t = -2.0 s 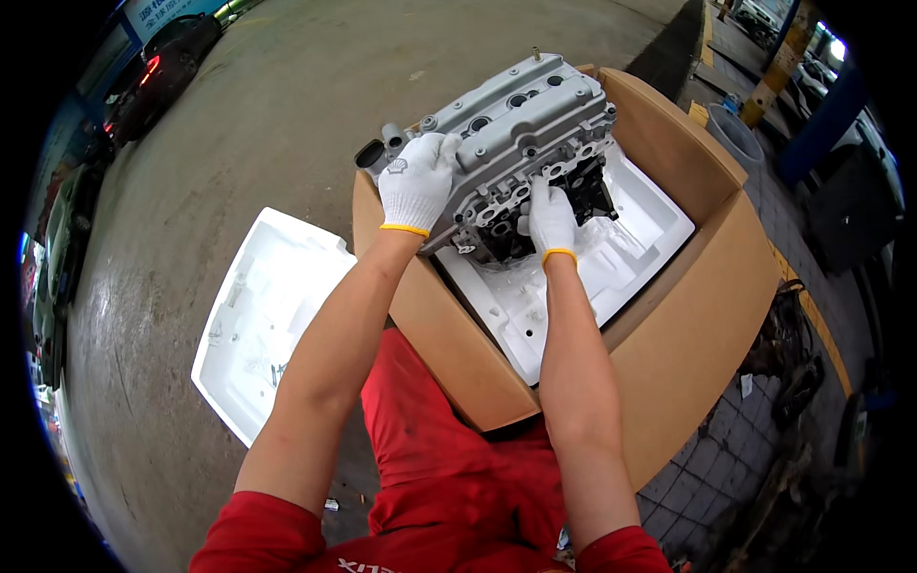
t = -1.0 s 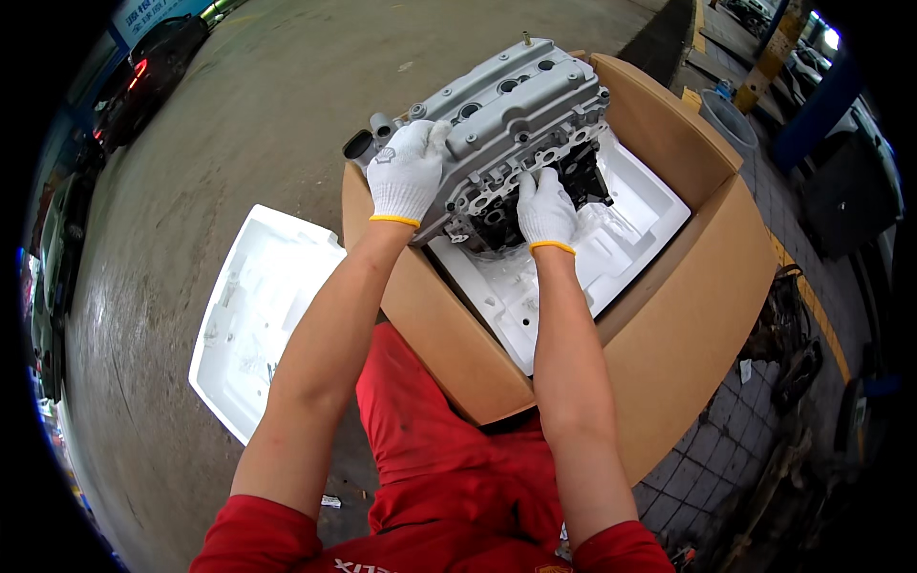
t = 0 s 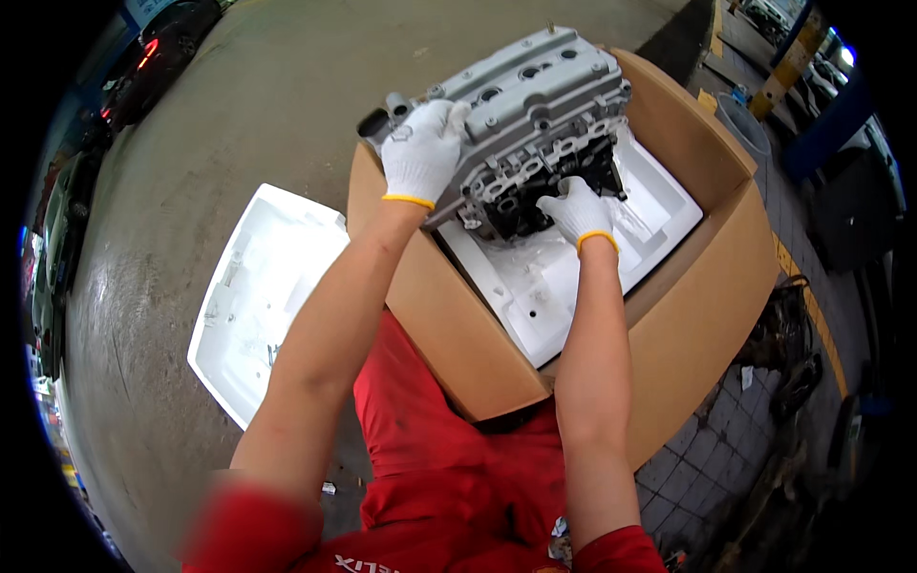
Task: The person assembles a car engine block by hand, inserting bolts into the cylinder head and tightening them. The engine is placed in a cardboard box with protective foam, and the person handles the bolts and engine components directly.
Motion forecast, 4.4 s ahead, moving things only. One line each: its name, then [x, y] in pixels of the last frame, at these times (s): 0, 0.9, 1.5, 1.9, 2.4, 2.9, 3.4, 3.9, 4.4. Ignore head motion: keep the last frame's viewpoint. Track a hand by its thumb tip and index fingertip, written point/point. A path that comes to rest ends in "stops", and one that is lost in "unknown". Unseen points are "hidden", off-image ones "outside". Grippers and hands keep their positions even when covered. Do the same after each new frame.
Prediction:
left hand: [464, 107]/[453, 118] [598, 159]/[630, 185] [590, 150]/[628, 170] [592, 151]/[619, 166] [595, 155]/[603, 170] [605, 247]/[576, 246] [589, 254]/[565, 255] [594, 251]/[573, 249] [595, 247]/[577, 249]
right hand: [545, 201]/[567, 186] [667, 160]/[642, 163] [624, 186]/[617, 171] [608, 195]/[606, 170] [604, 181]/[603, 172] [614, 133]/[618, 128] [594, 132]/[599, 125] [592, 133]/[595, 127] [595, 131]/[595, 135]

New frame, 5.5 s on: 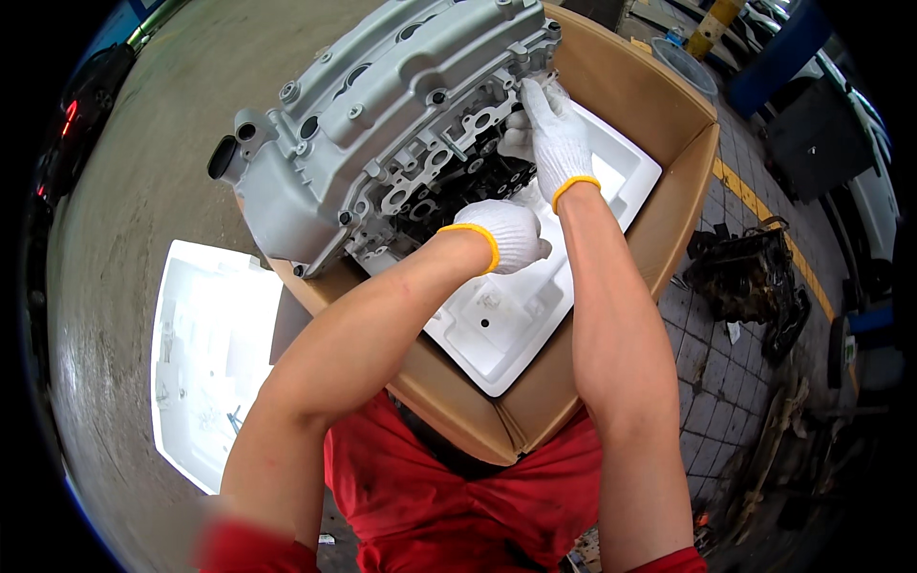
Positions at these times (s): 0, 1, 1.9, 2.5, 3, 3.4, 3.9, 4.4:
left hand: [542, 248]/[516, 250] [545, 249]/[518, 252] [545, 248]/[520, 250] [542, 247]/[514, 249] [539, 253]/[515, 252] [539, 251]/[506, 252] [477, 253]/[464, 242] [500, 264]/[482, 254]
right hand: [528, 82]/[513, 101] [535, 86]/[512, 107] [529, 88]/[540, 100] [522, 94]/[535, 96] [524, 89]/[527, 97] [578, 83]/[580, 89] [590, 84]/[573, 80] [518, 91]/[510, 82]

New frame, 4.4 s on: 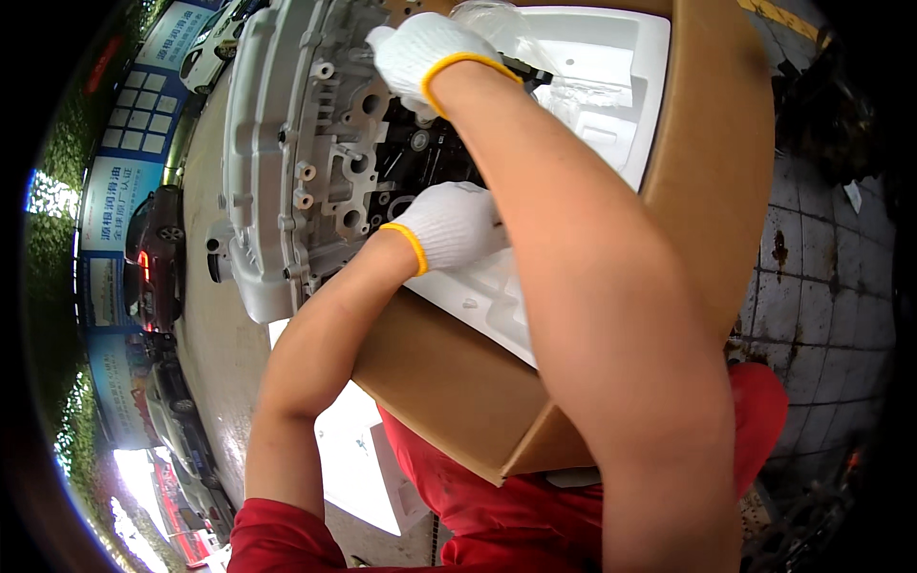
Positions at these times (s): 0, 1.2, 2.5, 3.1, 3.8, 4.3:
silver threaded stud: hidden hidden [373, 35] outside [365, 50] [369, 43]
left hand: [508, 226]/[491, 222] [539, 244]/[531, 236] [447, 357]/[449, 356] [437, 363]/[437, 360] [430, 365]/[430, 362] [427, 366]/[424, 363]
right hand: [388, 53]/[394, 46] [385, 33]/[385, 72] [384, 42]/[423, 43] [439, 5]/outside [367, 68]/[408, 51] [373, 51]/[402, 39]

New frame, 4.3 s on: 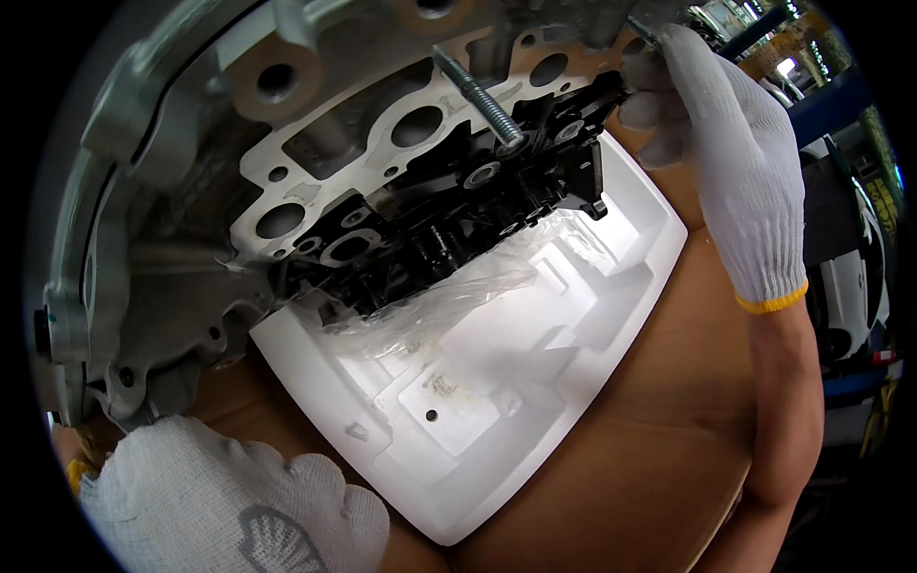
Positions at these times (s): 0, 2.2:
silver threaded stud: [642, 29] [724, 88]
left hand: [318, 543]/[301, 526] [319, 522]/[293, 500]
right hand: [670, 53]/[643, 67] [747, 101]/[752, 151]

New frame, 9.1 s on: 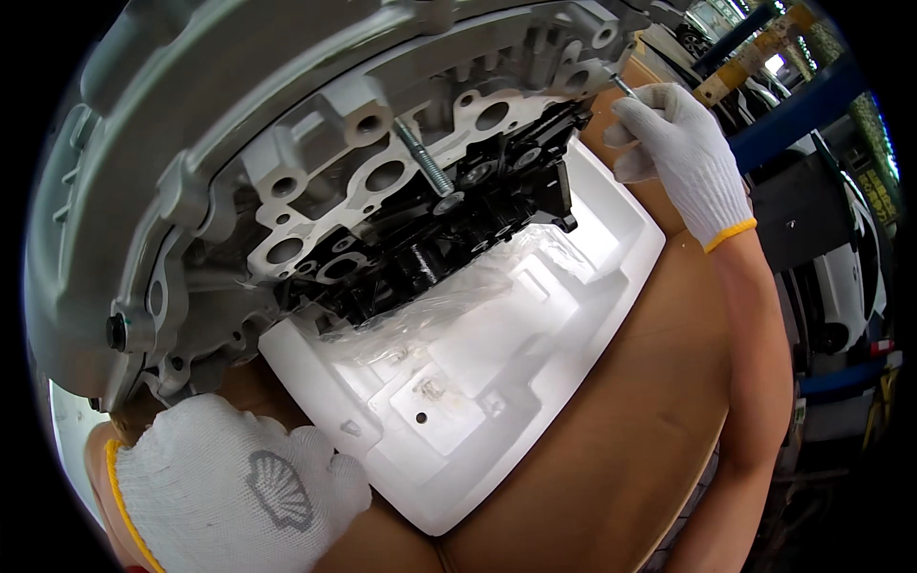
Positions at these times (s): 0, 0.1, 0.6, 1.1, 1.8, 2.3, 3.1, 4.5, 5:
silver threaded stud: [625, 87] [624, 86] [622, 85] [622, 84] [613, 81] [623, 87] [606, 75] [618, 100] [623, 92]
right hand: [626, 104]/[627, 114] [626, 101]/[624, 114] [624, 95]/[638, 107] [626, 87]/[638, 109] [633, 83]/[625, 119] [633, 93]/[642, 115] [624, 96]/[626, 109] [629, 108]/[635, 124] [627, 99]/[636, 119]

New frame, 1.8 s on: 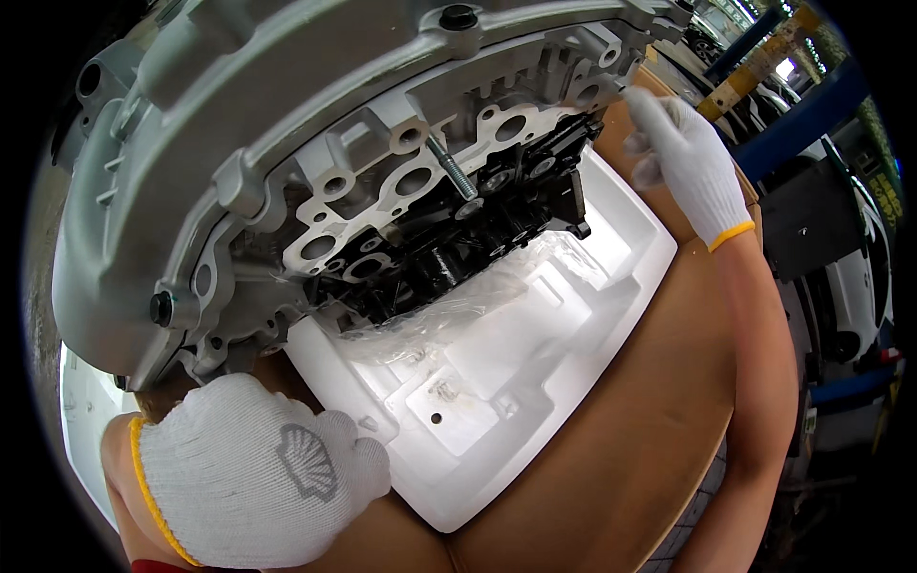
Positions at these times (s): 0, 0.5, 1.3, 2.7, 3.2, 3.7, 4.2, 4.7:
silver threaded stud: [622, 92] [632, 97] [616, 85] [628, 109] [632, 102] [624, 94] [617, 93] [626, 99]
left hand: [303, 494]/[332, 463] [387, 492]/[367, 461] [361, 471]/[334, 453] [357, 455]/[358, 434] [342, 465]/[338, 451] [316, 461]/[327, 443] [359, 471]/[330, 462] [360, 477]/[334, 466]
right hand: [641, 94]/[634, 128] [641, 103]/[650, 124] [633, 106]/[635, 118] [638, 117]/[645, 133] [635, 109]/[645, 128] [631, 102]/[628, 132] stops

